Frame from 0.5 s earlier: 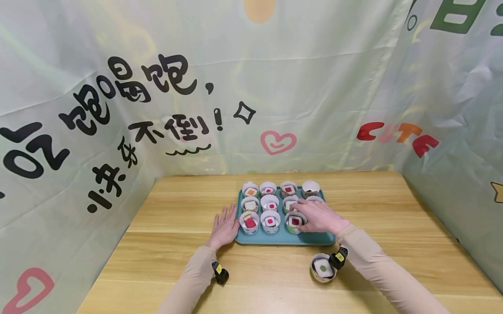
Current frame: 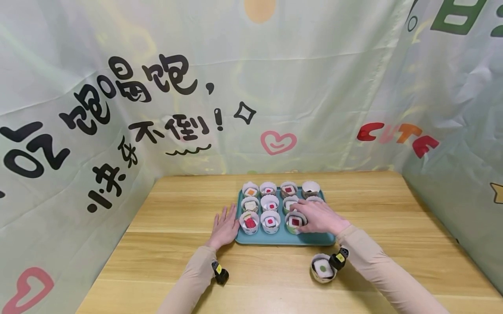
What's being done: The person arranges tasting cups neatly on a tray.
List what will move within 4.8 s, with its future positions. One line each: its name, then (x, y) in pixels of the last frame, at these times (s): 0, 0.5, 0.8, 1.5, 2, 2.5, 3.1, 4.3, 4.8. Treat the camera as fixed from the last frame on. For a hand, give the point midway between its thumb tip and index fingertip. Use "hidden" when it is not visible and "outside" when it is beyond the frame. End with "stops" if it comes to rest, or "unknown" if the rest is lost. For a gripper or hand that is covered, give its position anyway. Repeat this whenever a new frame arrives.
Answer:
right hand: (298, 222) (300, 221) (304, 222) (312, 229) (319, 239) (325, 249) (326, 258) (323, 274) (323, 274)

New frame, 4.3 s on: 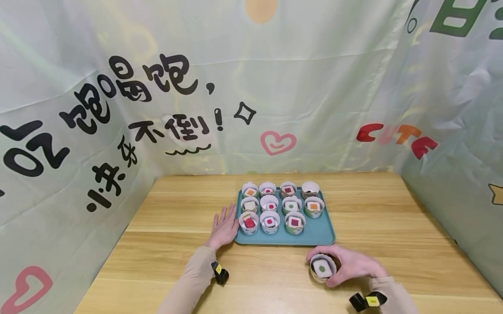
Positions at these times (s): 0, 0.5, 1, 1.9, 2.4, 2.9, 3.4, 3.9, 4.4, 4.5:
paper tasting cup with green-centered sushi piece: (322, 268) (322, 268) (322, 264) (325, 252) (325, 241) (323, 233) (323, 229) (322, 227) stops
right hand: (322, 274) (322, 274) (322, 267) (324, 254) (325, 243) (322, 236) (322, 231) (323, 226) stops

